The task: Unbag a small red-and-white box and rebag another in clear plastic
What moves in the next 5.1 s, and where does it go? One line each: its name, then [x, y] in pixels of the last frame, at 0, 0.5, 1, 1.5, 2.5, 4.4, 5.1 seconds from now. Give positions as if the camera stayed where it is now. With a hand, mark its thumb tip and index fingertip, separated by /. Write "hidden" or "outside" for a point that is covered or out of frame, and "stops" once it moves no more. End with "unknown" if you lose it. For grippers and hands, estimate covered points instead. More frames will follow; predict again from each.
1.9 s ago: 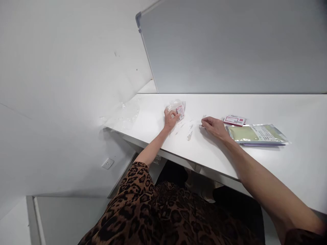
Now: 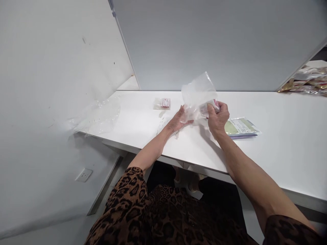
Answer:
small red-and-white box: [212, 107] [211, 110] [211, 114] [197, 120] [191, 117] [198, 114] [211, 105]
clear plastic bag: [198, 97] [198, 98] [190, 123] [189, 127] [185, 126] [102, 112] [103, 111]
left hand: [188, 106]/[191, 104] [187, 109]/[191, 107] [177, 101]/[183, 100] [183, 106]/[181, 112] [179, 102]/[178, 109] [101, 112]/[91, 113] [186, 118]/[186, 107]

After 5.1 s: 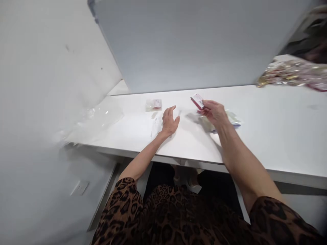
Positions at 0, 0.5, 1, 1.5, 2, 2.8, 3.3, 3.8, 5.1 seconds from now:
small red-and-white box: [198, 102] [295, 91] hidden hidden hidden hidden hidden hidden hidden
stack of green and silver pouches: [231, 120] [231, 120] [231, 120] [214, 122] [213, 123] [243, 124] [304, 96] hidden hidden
small red-and-white box: [205, 109] [205, 109] [205, 109] [205, 109] [205, 109] [205, 109] [205, 109] [205, 109] [202, 127]
left hand: [177, 117]/[175, 107] [191, 118]/[192, 112] [191, 119]/[191, 113] [192, 119]/[192, 112] stops
right hand: [201, 103]/[204, 103] [297, 93]/[306, 91] unknown

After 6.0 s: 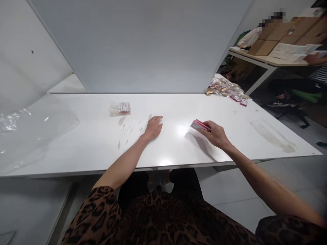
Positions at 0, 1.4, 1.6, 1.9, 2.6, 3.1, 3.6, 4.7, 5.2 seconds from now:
clear plastic bag: [118, 108] [118, 108] [118, 108] [118, 113] [161, 118] [164, 126] [167, 127] [176, 125] [168, 119]
pair of small red-and-white boxes: [124, 107] [124, 107] [124, 107] [122, 111] [166, 111] [165, 118] [160, 121] [166, 122] [168, 123]
left hand: [160, 124]/[163, 117] [159, 121]/[164, 115] [157, 116]/[163, 110] [156, 115]/[163, 108] [145, 108]/[143, 104] [164, 121]/[160, 116] [161, 117]/[157, 116] [163, 121]/[164, 121] unknown
right hand: [198, 129]/[200, 129] [170, 111]/[171, 109] [142, 114]/[143, 110] [118, 120]/[120, 109] [168, 112]/[171, 114] [170, 110]/[170, 114] [160, 122]/[162, 116] unknown

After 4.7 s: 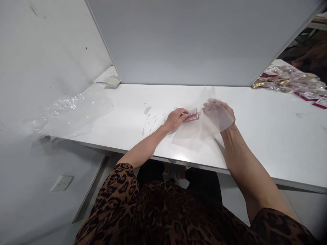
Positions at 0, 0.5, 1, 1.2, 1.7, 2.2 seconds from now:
clear plastic bag: [203, 121] [195, 113] [197, 128] [198, 132] [191, 131] [192, 129]
pair of small red-and-white boxes: [191, 116] [193, 117] [196, 119] [196, 119] [199, 117] [198, 122]

